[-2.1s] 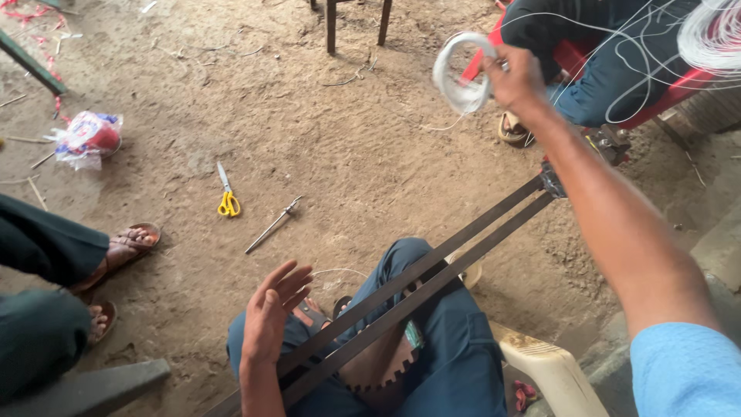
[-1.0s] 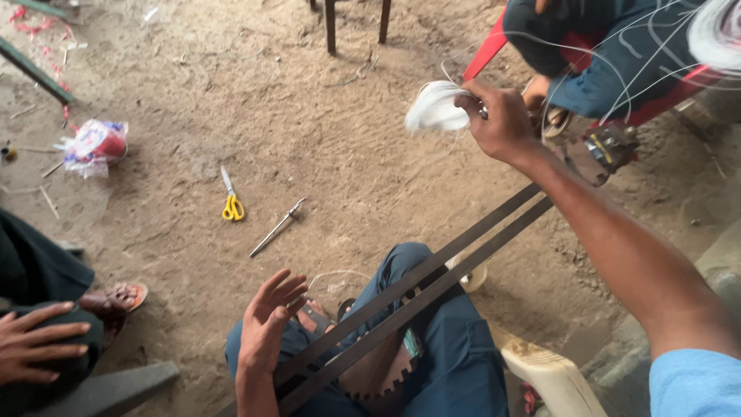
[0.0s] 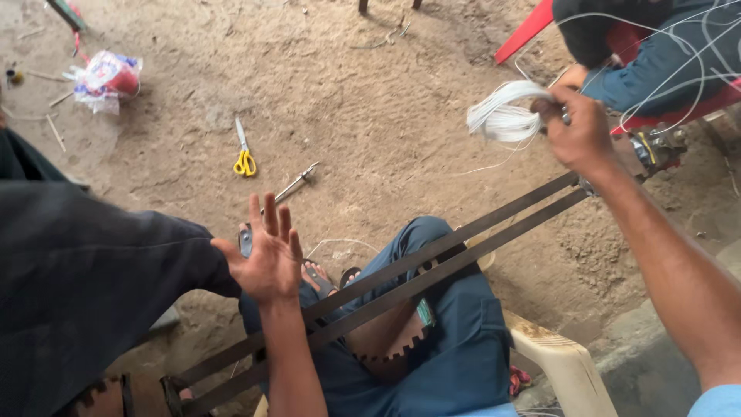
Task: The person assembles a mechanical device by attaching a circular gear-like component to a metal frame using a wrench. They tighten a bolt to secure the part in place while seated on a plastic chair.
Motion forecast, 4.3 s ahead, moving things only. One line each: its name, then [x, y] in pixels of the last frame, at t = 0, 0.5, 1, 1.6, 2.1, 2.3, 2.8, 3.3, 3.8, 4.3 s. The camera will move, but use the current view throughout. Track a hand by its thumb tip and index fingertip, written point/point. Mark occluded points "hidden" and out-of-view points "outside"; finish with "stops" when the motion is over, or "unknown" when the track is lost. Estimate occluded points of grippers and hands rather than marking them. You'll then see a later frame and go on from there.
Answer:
small coil of white wire: [509, 111] [626, 38] [641, 22] outside hidden hidden hidden hidden hidden hidden
small steel wrench: [566, 117] [706, 37] [696, 78] [710, 74] [451, 209] [370, 206] [353, 198] [396, 254] [400, 303] [443, 287]
brown grooved gear-like block with green tape: [388, 332] [388, 332] [388, 332] [388, 332] [388, 332] [388, 332] [388, 332] [388, 332] [374, 318] [422, 316]
left hand: [211, 242]/[254, 191] [222, 238]/[264, 196] [227, 235]/[270, 199] [224, 235]/[269, 200] [291, 215]/[315, 205] [343, 232]/[354, 209] [331, 218]/[342, 223] [293, 215]/[311, 205] [292, 210]/[310, 199] [313, 211]/[345, 201]
right hand: [535, 99]/[535, 101] [676, 24]/[663, 31] [699, 1]/[688, 22] outside [443, 158]/[428, 161] [375, 150]/[358, 158] [350, 173]/[345, 183] [390, 258]/[392, 256] [405, 313]/[399, 303] [454, 311]/[459, 293]

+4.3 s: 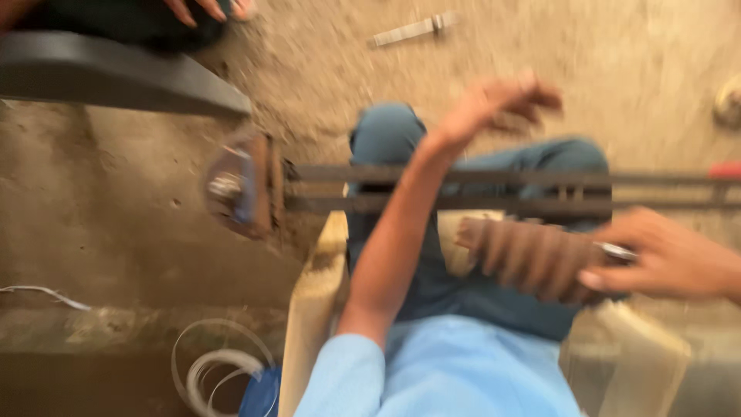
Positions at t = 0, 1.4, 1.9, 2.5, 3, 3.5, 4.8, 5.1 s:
small steel wrench: [616, 251] [485, 225] [468, 240] [444, 262] stops
long twin-bar metal frame with end blocks: [533, 192] [533, 192] [533, 192] [530, 187] [527, 233] [527, 233] [527, 233] [528, 247]
brown grooved gear-like block with green tape: [533, 259] [469, 104] [466, 127] [502, 109] [388, 118] [375, 133] [388, 225] [401, 257]
long steel bolt: [411, 30] [411, 30] [411, 30] [411, 30] [411, 30] [411, 30] [461, 204] [478, 208]
left hand: [524, 83]/[551, 97] [459, 24]/[475, 38] [458, 46]/[496, 72] [480, 44]/[505, 61] [342, 64]/[379, 46] [367, 74]/[414, 71] [387, 90]/[412, 98] [361, 119]/[384, 134]
right hand: [585, 277]/[594, 264] [483, 231]/[480, 232] [461, 238]/[458, 237] [561, 148]/[571, 142] [527, 62]/[522, 68] [442, 43]/[446, 33] [455, 221]/[466, 236] [484, 224]/[485, 221]

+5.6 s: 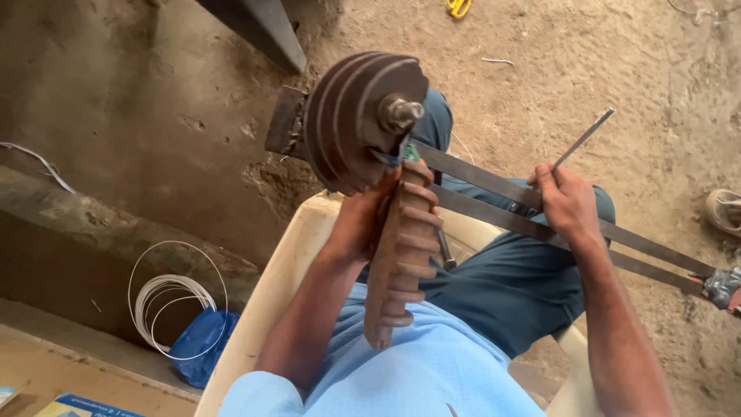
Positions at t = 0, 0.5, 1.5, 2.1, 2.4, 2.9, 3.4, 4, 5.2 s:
long twin-bar metal frame with end blocks: [521, 210] [543, 206] [542, 213] [562, 221] [582, 236] [595, 230] [595, 230] [592, 241] [592, 240]
brown grooved gear-like block with green tape: [401, 249] [391, 262] [382, 280] [380, 269] [390, 275] [411, 283] [430, 243] [443, 174] [412, 94]
long steel bolt: [572, 151] [557, 143] [447, 173] [449, 183] [458, 184] [441, 171] [439, 146] hidden [413, 165]
left hand: [390, 164]/[419, 167] [385, 191]/[404, 171] [393, 238]/[404, 205] [408, 232]/[427, 185] [430, 241]/[444, 178] [449, 260]/[469, 199] [458, 190]/[466, 139] [470, 176]/[439, 122] [424, 87]/[369, 20]
right hand: [540, 167]/[533, 180] [528, 144]/[521, 150] [461, 154]/[449, 149] [452, 157]/[445, 168] [443, 165]/[438, 165] [435, 154]/[435, 139] [418, 198]/[418, 172] [419, 183]/[417, 158] [408, 180]/[408, 175]

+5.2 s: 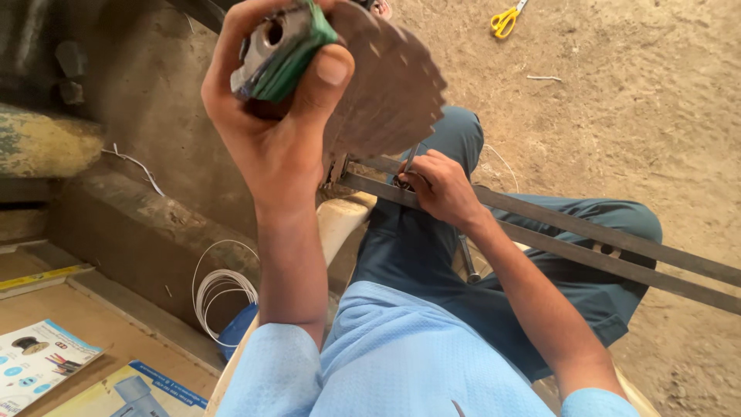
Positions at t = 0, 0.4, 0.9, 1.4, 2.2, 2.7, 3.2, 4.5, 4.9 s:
long twin-bar metal frame with end blocks: [562, 234] [559, 238] [556, 234] [547, 235] [545, 238] [544, 238] [556, 241] [566, 243] [566, 243]
brown grooved gear-like block with green tape: [353, 75] [360, 59] [423, 66] [418, 104] [422, 93] [424, 88] [415, 161] [421, 170] [441, 167]
left hand: [354, 66]/[319, 15] [364, 51]/outside [481, 35]/outside [444, 152]/[446, 74] unknown
right hand: [404, 179]/[404, 174] [404, 178]/[404, 174] [405, 179]/[402, 174] [407, 177]/[402, 172] [398, 177]/[398, 173] [394, 177]/[394, 174] [413, 186]/[409, 171] [435, 176]/[453, 170] [459, 151]/[481, 154]

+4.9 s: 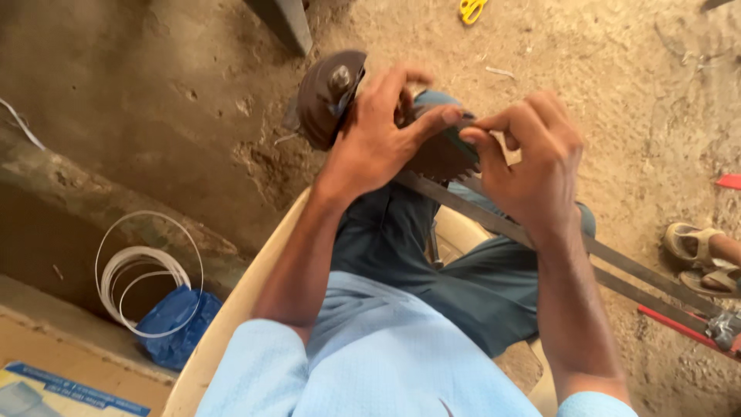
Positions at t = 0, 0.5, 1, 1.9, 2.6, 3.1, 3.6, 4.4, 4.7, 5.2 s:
small steel nut: hidden hidden hidden [510, 135] [475, 121] [459, 139] [451, 139] [456, 141] stops
left hand: [458, 123]/[432, 78] [451, 206]/[469, 95] [460, 194]/[465, 104] [451, 165]/[453, 101] [456, 161]/[450, 102] [456, 160]/[451, 98] [453, 162]/[451, 97] [462, 162]/[458, 98] stops
right hand: [465, 126]/[488, 132] [443, 138]/[477, 139] [435, 141]/[463, 136] [497, 140]/[477, 118] [468, 129]/[459, 114] [462, 133]/[455, 122] [458, 132]/[447, 121] [465, 149]/[456, 123] [469, 152]/[459, 127] [469, 150]/[453, 131]

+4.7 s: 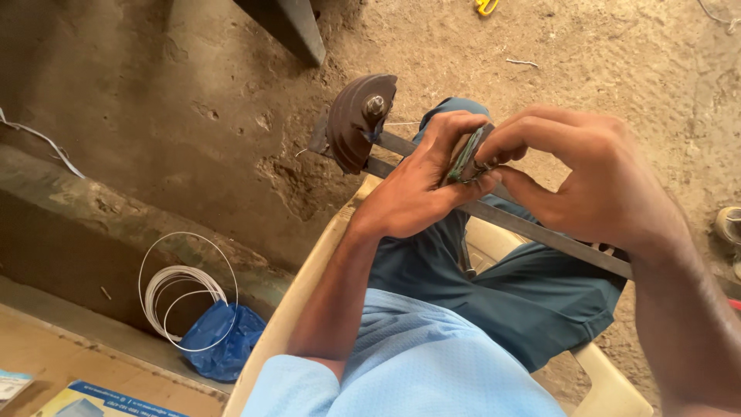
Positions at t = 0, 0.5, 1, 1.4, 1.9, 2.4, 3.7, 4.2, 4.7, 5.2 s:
left hand: [495, 184]/[490, 117] [494, 186]/[490, 118] [492, 192]/[489, 122] [492, 187]/[489, 119] [492, 185]/[488, 115] [499, 186]/[496, 118] [487, 178]/[481, 113] stops
right hand: [501, 176]/[489, 152] [501, 175]/[483, 157] [497, 182]/[498, 160] [490, 222]/[519, 182] [503, 204]/[535, 190] [509, 181]/[497, 152] [488, 160]/[480, 146] [477, 163]/[483, 145] [486, 161]/[475, 144] [483, 154]/[495, 134]

